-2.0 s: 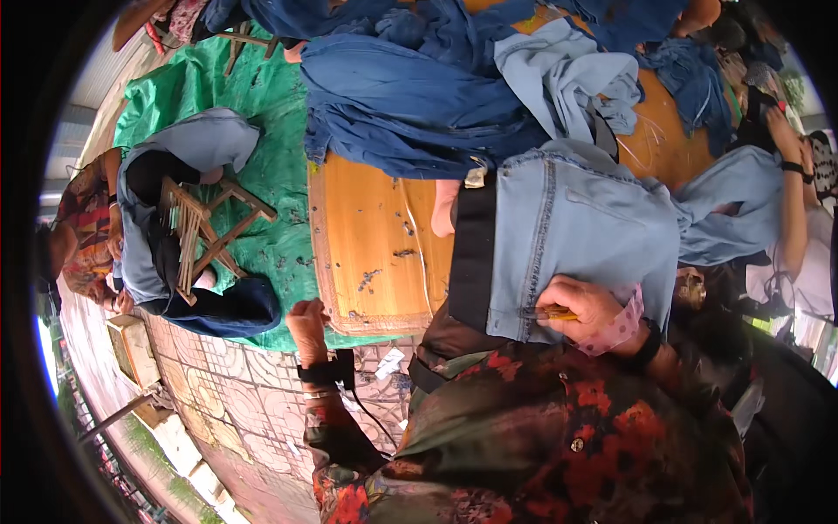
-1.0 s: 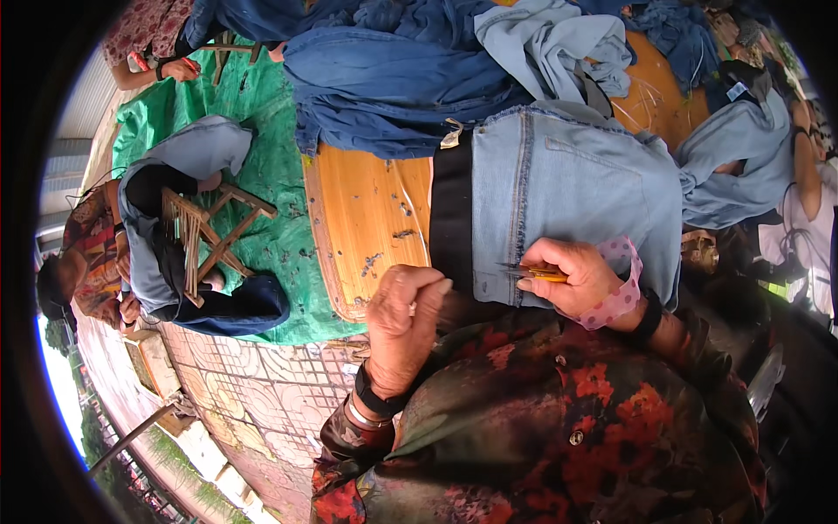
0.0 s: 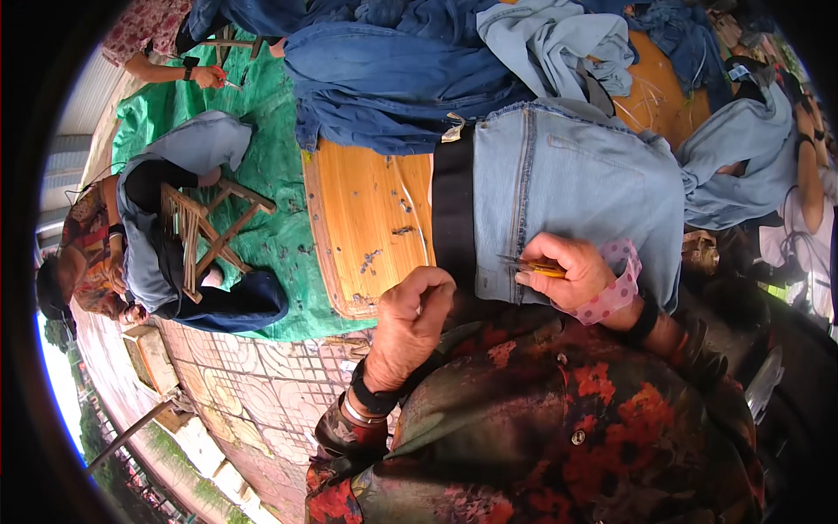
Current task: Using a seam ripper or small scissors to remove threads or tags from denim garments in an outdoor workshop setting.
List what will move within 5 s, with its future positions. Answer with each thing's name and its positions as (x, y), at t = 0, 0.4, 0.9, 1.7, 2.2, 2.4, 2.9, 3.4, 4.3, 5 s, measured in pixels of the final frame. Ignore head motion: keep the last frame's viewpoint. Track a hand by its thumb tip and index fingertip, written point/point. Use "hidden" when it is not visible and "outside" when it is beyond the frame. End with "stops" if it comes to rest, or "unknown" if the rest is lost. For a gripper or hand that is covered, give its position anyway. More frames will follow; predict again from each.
yellow-handled thread snips: (536, 267) (539, 266) (514, 273) (523, 262) (535, 261) (539, 274) (522, 274) (516, 275) (523, 286) (516, 284)
left hand: (446, 287)/(448, 290) (448, 273)/(446, 252) (465, 267)/(473, 254) (462, 266)/(471, 250) (465, 267)/(476, 248) stops
right hand: (522, 278)/(530, 264) (521, 278)/(530, 261) (502, 287)/(513, 276) (508, 278)/(513, 282) (515, 279)/(523, 274) (527, 291)/(540, 261) (518, 294)/(530, 262) (513, 294)/(524, 264) (519, 303)/(530, 277) (515, 304)/(526, 278)

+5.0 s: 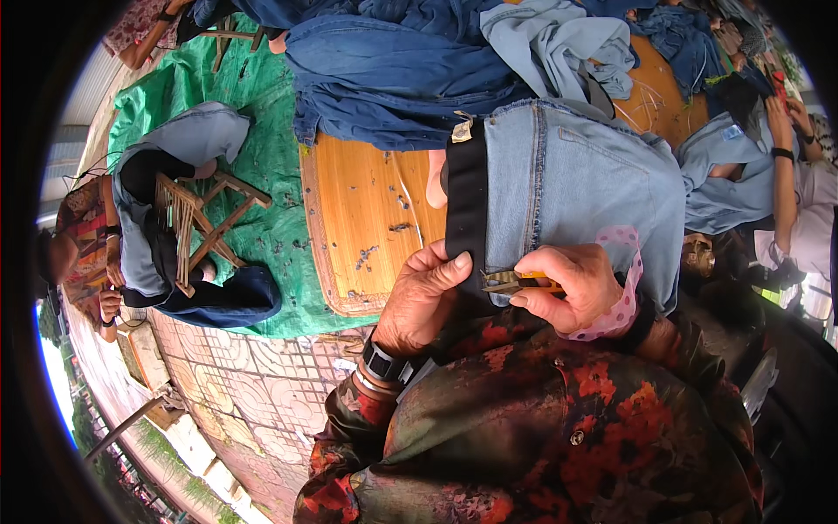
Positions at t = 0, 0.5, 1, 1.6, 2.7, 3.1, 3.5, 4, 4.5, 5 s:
yellow-handled thread snips: (519, 280) (514, 277) (530, 272) (515, 275) (512, 283) (510, 281) (512, 279) (523, 272) (534, 246) (545, 238)
right hand: (517, 300)/(528, 274) (514, 294)/(529, 275) (524, 289)/(534, 267) (512, 292)/(523, 267) (513, 299)/(524, 277) (511, 297)/(525, 278) (513, 295)/(526, 274) (515, 290)/(530, 272) (532, 259)/(538, 248) (539, 252)/(543, 243)

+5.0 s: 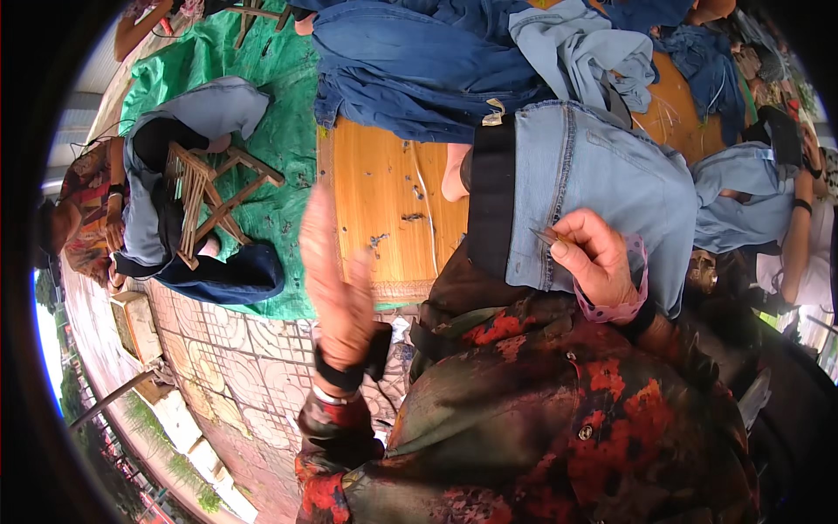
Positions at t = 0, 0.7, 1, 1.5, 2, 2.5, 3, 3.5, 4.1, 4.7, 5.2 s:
light blue inside-out jeans with black waistband: (585, 196) (609, 209) (625, 212) (612, 214) (644, 205) (627, 200) (613, 212) (588, 212) (583, 177) (584, 160) (584, 158)
yellow-handled thread snips: (555, 240) (697, 231) (737, 241) (678, 247) (680, 250) (678, 243) (681, 268) (688, 299) (533, 202) (553, 202) (540, 194)
left hand: (356, 249)/(317, 209) (457, 222)/(461, 204) (454, 220)/(459, 201) (455, 212)/(457, 195) (455, 211)/(453, 186) (474, 174)/(474, 160) (482, 219)/(485, 199) (494, 299)/(500, 266) (498, 289)/(500, 267) (507, 208)/(512, 190) (508, 203)/(509, 185)
right hand: (549, 253)/(553, 244) (713, 233)/(691, 226) (740, 245)/(728, 230) (666, 250)/(669, 251) (668, 244)/(670, 252) (665, 240)/(670, 246) (671, 266)/(680, 275) (672, 290)/(683, 288) (531, 202)/(541, 193) (537, 206)/(552, 198) (538, 209)/(553, 188)

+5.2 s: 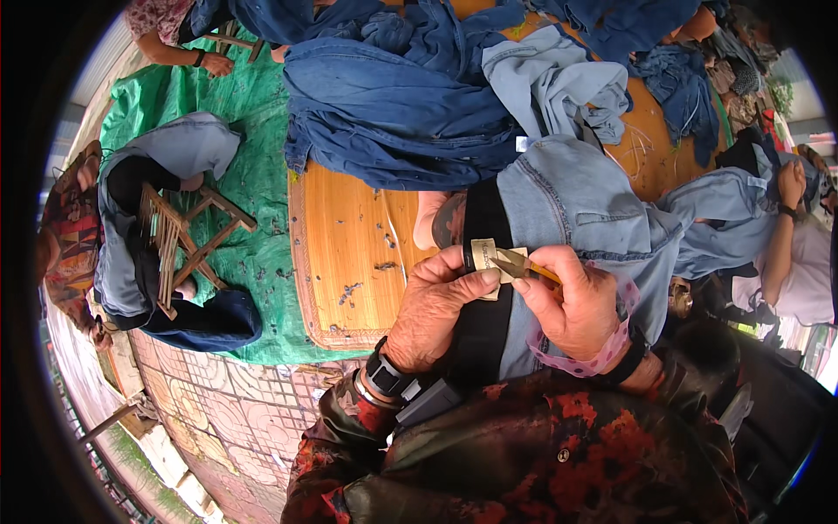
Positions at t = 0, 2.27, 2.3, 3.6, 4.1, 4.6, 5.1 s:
light blue inside-out jeans with black waistband: (574, 238) (561, 265) (564, 264) (572, 269) (563, 260) (705, 199) (628, 241)
yellow-handled thread snips: (526, 266) (661, 270) (676, 261) (686, 299) (665, 267) (783, 225) (684, 332)
left hand: (494, 275)/(496, 253) (457, 312)/(462, 271) (458, 311)/(463, 268) (300, 234)/(326, 220) (316, 262)/(326, 242) outside (403, 266)/(409, 233)
right hand: (523, 281)/(539, 260) (630, 281)/(644, 257) (650, 264)/(661, 246) (675, 296)/(676, 290) (653, 273)/(646, 269) (775, 215)/(772, 220) (675, 331)/(676, 341)

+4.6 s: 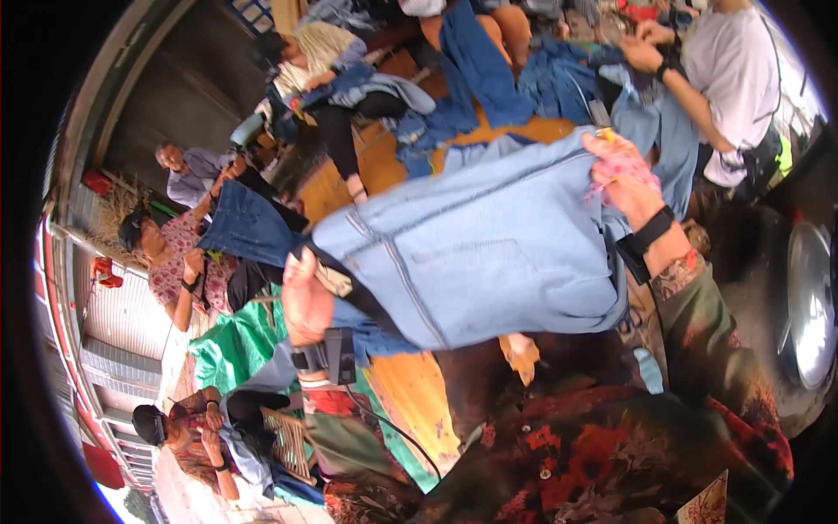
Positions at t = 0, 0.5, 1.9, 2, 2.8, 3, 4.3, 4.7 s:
light blue inside-out jeans with black waistband: (474, 249) (510, 292) (520, 330) (518, 332) (474, 244) (517, 310) (516, 328) (522, 327)
yellow-handled thread snips: (604, 128) (641, 290) (543, 239) (539, 250) (700, 209) (631, 326) (645, 333) (636, 343)
left hand: (307, 257)/(309, 244) (399, 388)/(396, 372) (412, 368)/(432, 369) (417, 361)/(434, 360) (337, 261)/(335, 237) (421, 381)/(422, 369) (442, 397)/(442, 387) (433, 391)/(434, 386)
right hand: (585, 140)/(594, 140) (631, 296)/(641, 302) (544, 257)/(534, 244) (542, 263)/(533, 251) (682, 210)/(683, 196) (627, 328)/(624, 318) (643, 341)/(636, 330) (630, 354)/(626, 342)

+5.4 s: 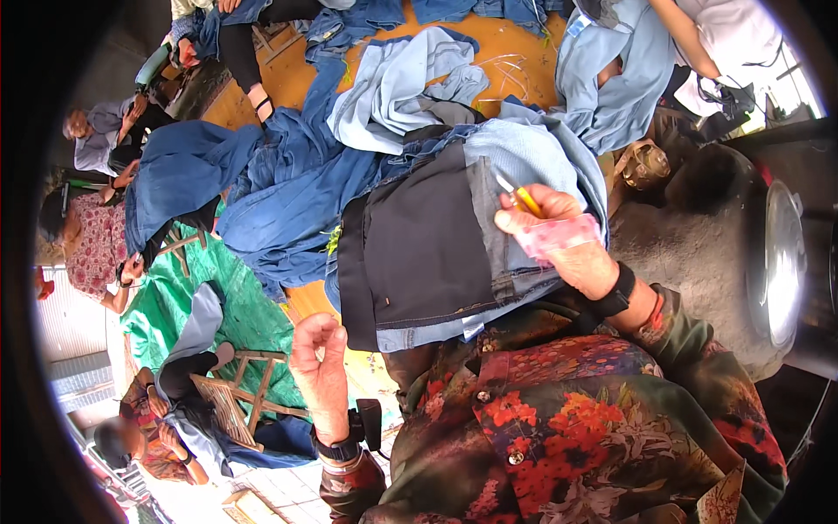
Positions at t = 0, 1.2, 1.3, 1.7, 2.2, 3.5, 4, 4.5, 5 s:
light blue inside-out jeans with black waistband: (465, 238) (481, 223) (482, 223) (475, 221) (475, 223) (476, 226) (457, 241) (459, 260) (460, 248)
yellow-handled thread snips: (521, 195) (536, 186) (540, 186) (543, 189) (544, 192) (559, 126) (572, 173) (573, 189) (569, 190)
left hand: (349, 331)/(340, 321) (413, 269)/(404, 251) (413, 272)/(405, 259) (373, 275)/(366, 266) (381, 265)/(370, 263) (348, 236)/(339, 232) (371, 327)/(350, 317) (406, 323)/(401, 324) (378, 306)/(379, 283)
right hand: (504, 218)/(508, 215) (516, 204)/(526, 209) (520, 203)/(528, 211) (524, 205)/(533, 215) (526, 208)/(536, 219) (541, 138)/(543, 130) (547, 178)/(560, 167) (551, 195)/(565, 187) (548, 198)/(560, 189)

